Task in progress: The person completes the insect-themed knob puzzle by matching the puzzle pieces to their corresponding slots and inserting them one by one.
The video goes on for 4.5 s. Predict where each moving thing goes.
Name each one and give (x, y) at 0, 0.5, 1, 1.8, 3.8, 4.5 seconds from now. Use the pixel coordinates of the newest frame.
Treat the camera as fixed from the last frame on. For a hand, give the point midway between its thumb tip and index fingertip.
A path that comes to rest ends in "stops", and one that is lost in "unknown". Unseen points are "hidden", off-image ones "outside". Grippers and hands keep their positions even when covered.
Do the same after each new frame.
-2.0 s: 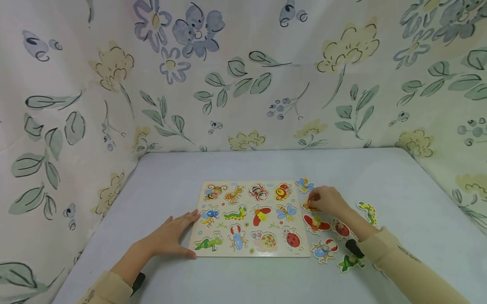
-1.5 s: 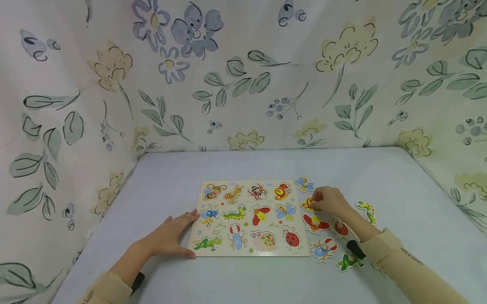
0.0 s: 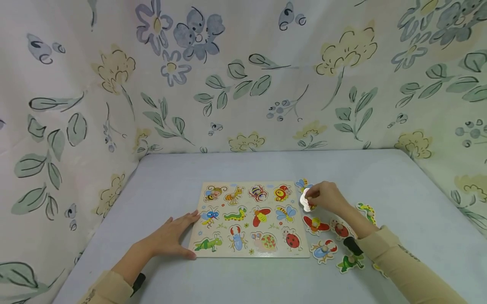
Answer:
yellow and red insect puzzle piece: (307, 200) (303, 202) (296, 200) (286, 196) (281, 193) (281, 194)
right hand: (308, 201) (303, 200) (297, 197) (288, 194) (279, 192) (280, 192)

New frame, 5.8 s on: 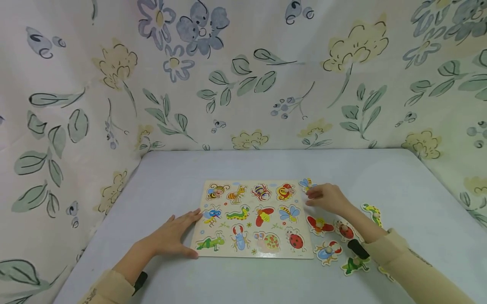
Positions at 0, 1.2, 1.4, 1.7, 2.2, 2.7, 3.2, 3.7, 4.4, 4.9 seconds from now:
blue mosquito puzzle piece: hidden (389, 264) (389, 264) (389, 264) (389, 264) (389, 264) (387, 265) (387, 265) (380, 255) (360, 242)
right hand: (307, 200) (335, 221) (340, 226) (354, 235) (378, 244) (388, 262) (384, 265) (384, 265) (379, 254) (362, 244)

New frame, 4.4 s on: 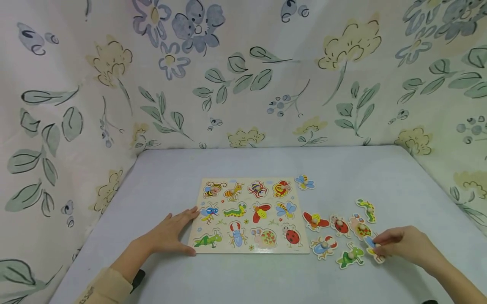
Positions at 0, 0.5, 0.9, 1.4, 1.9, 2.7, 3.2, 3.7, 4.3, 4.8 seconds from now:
blue mosquito puzzle piece: (374, 248) (355, 236) (344, 232) (331, 232) (324, 231) (307, 226) (293, 224) (282, 222) (262, 220) (250, 220)
right hand: (373, 248) (357, 238) (347, 235) (334, 233) (326, 233) (308, 228) (294, 222) (284, 223) (264, 220) (251, 219)

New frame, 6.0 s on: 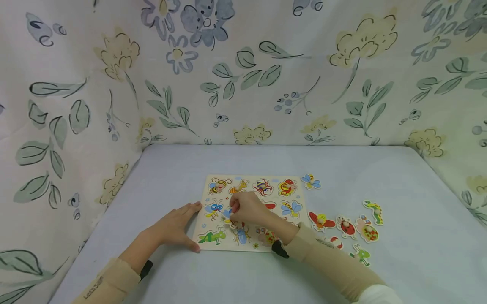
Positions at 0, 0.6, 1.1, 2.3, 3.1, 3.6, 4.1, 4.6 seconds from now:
blue mosquito puzzle piece: (229, 217) (217, 213) (213, 211) stops
right hand: (230, 215) (218, 213) (214, 211) (209, 213) (227, 206) (258, 200) (281, 200) (297, 205)

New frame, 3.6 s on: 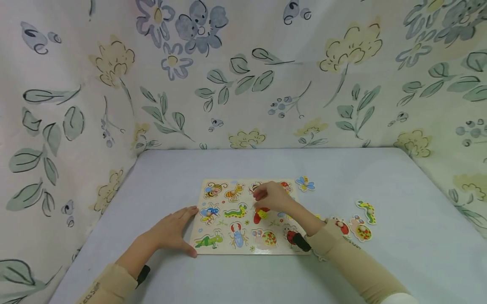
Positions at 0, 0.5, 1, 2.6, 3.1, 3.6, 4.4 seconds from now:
green caterpillar puzzle piece: (368, 210) (368, 210) (368, 210) (368, 210) (367, 210) (360, 210) (349, 210)
right hand: (253, 203) (277, 202) (292, 207) (367, 207) (368, 213) unknown

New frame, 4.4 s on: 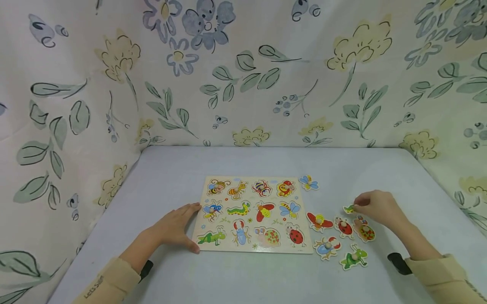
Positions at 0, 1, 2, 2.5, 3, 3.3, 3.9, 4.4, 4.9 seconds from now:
green caterpillar puzzle piece: (354, 210) (324, 210) (295, 208) (272, 209) (256, 213) (249, 212) (240, 210) stops
right hand: (356, 209) (324, 213) (298, 209) (276, 211) (257, 215) (250, 215) (241, 212) (236, 213) (234, 212)

